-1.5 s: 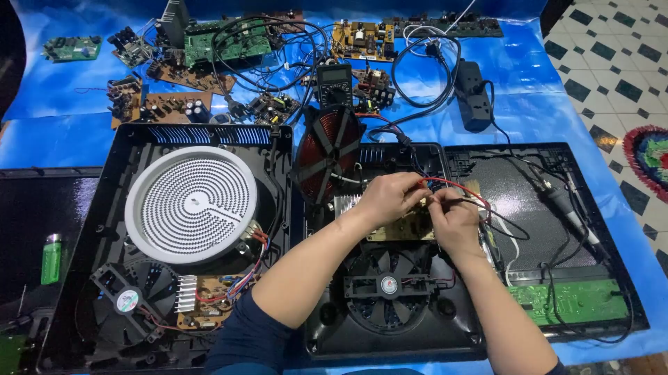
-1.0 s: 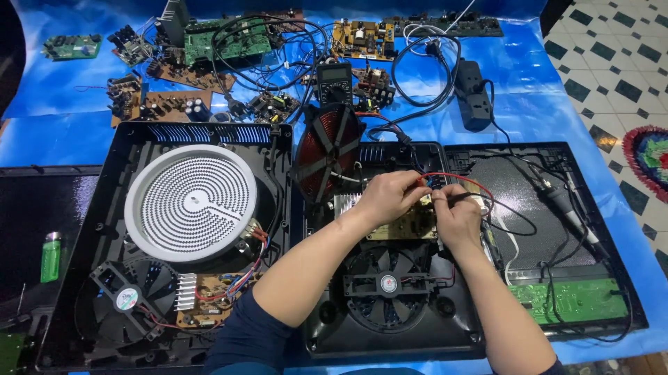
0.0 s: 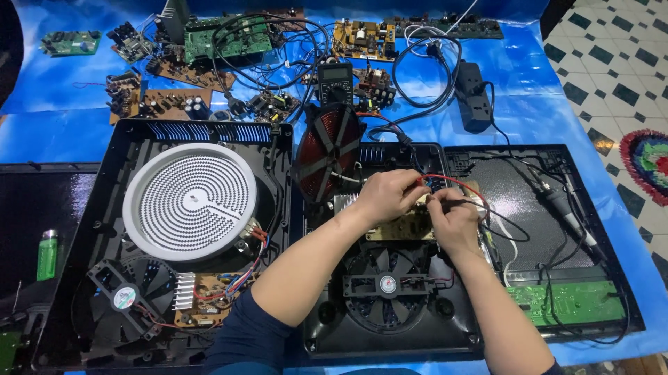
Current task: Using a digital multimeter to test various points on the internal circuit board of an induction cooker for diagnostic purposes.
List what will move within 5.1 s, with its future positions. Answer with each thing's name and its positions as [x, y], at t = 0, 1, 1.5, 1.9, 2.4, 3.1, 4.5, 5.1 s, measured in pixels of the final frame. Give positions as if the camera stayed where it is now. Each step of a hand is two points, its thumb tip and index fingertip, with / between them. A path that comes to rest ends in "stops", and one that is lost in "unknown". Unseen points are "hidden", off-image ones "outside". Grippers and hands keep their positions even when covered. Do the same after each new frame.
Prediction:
red multimeter probe: [420, 181] [421, 183] [422, 181] [423, 183] [424, 183] [425, 164] [422, 170] [422, 169]
left hand: [426, 190]/[419, 187] [425, 191]/[421, 187] [427, 188]/[425, 185] [429, 189]/[427, 185] [429, 189]/[425, 186] [432, 171]/[428, 169] [428, 175]/[426, 173] [428, 174]/[423, 174]

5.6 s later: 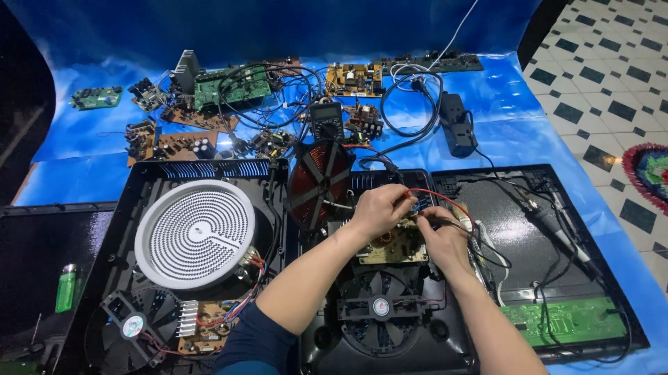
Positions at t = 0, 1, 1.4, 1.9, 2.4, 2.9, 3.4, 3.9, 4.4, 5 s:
red multimeter probe: [408, 194] [409, 195] [408, 195] [409, 198] [411, 197] [405, 195] [402, 190] [399, 187] [395, 186] [404, 192]

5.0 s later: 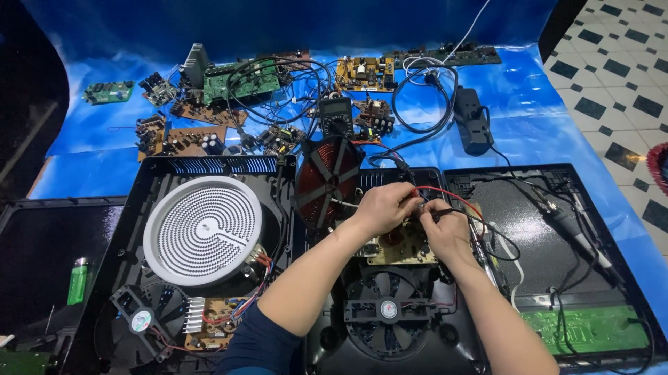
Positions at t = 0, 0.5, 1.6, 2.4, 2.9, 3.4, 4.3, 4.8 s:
red multimeter probe: [414, 192] [418, 192] [428, 190] [410, 210] [411, 210] [409, 207] [400, 196] [398, 194]
black multimeter probe: [439, 213] [440, 213] [446, 211] [442, 212] [439, 212] [438, 213] [438, 214] [422, 221]
left hand: [420, 200]/[413, 201] [422, 199]/[416, 201] [431, 200]/[425, 201] [414, 222]/[399, 216] [416, 223]/[400, 219] [415, 217]/[405, 212] [406, 205]/[401, 201] [402, 197]/[401, 197]
right hand: [425, 214]/[423, 215] [422, 213]/[420, 215] [428, 209]/[427, 212] [421, 210]/[422, 216] [417, 211]/[420, 213] [418, 211]/[419, 211] [417, 214]/[418, 215] [410, 227]/[412, 218]

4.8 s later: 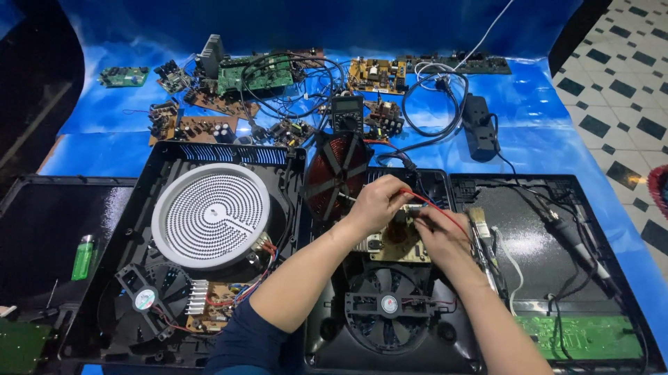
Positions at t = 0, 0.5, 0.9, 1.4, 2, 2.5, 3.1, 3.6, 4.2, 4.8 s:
black multimeter probe: [428, 220] [418, 224] [423, 224] [424, 224] [428, 220] [452, 211] [441, 214] [427, 222] [429, 221] [439, 217]
right hand: [416, 225]/[418, 217] [414, 224]/[415, 219] [416, 224]/[417, 215] [414, 222]/[414, 216] [423, 222]/[420, 211] [440, 211]/[435, 217] [429, 215]/[427, 213] [414, 223]/[415, 213] [418, 223]/[418, 216] [425, 216]/[424, 214]

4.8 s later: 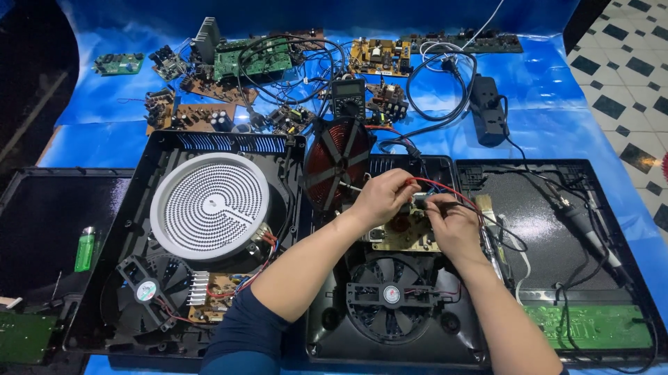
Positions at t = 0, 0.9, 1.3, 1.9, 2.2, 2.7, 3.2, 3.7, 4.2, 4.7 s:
red multimeter probe: [409, 181] [387, 133] [391, 135] [393, 139] [390, 138] [390, 140] [390, 141] [392, 143] [392, 141] [399, 141]
black multimeter probe: [444, 205] [440, 223] [414, 256] [412, 243] [401, 255] [406, 250] [413, 242] [415, 244] [411, 252] [394, 257]
left hand: [416, 187]/[415, 187] [391, 130]/[398, 127] [387, 133]/[401, 123] [387, 133]/[408, 127] [380, 133]/[399, 126] [377, 132]/[397, 125] [380, 134]/[401, 127] [382, 133]/[404, 130] [380, 134]/[402, 130] [390, 125]/[415, 123]
right hand: [429, 204]/[428, 202] [416, 226]/[409, 198] [391, 259]/[385, 225] [395, 255]/[405, 222] [385, 267]/[382, 240] [386, 265]/[385, 231] [397, 258]/[398, 218] [395, 259]/[398, 249] [388, 264]/[388, 235] [375, 276]/[368, 269]

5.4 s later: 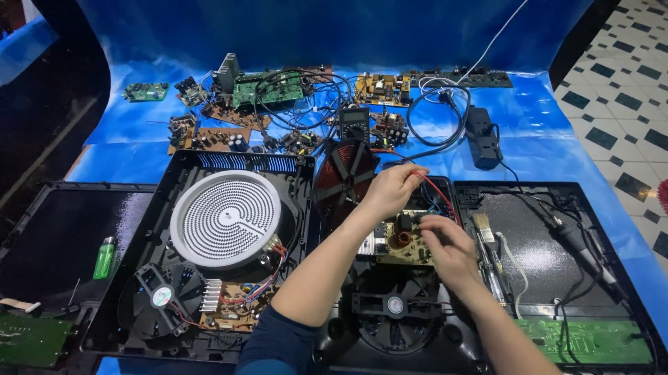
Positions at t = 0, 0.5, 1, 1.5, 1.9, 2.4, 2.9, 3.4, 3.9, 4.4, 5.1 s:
red multimeter probe: [417, 174] [419, 180] [407, 182] [405, 181] [408, 186] [415, 185] [403, 192] [403, 187] stops
black multimeter probe: [437, 233] [429, 199] [432, 215] [425, 227] [428, 230] [443, 234] [464, 229] [461, 223] [455, 228] [456, 235] [469, 234]
left hand: [423, 174]/[429, 171] [422, 185]/[426, 178] [415, 183]/[417, 180] [413, 182]/[410, 188] [415, 183]/[410, 192] [420, 187]/[417, 195] [410, 193]/[408, 195] [408, 188]/[409, 190] stops
right hand: [424, 230]/[421, 225] [431, 201]/[431, 195] [422, 213]/[423, 207] [415, 221]/[410, 218] [422, 225]/[416, 225] [428, 230]/[425, 227] [461, 227]/[455, 222] [456, 222]/[449, 214] [445, 225]/[438, 217] [448, 238]/[449, 221] [461, 232]/[456, 220]

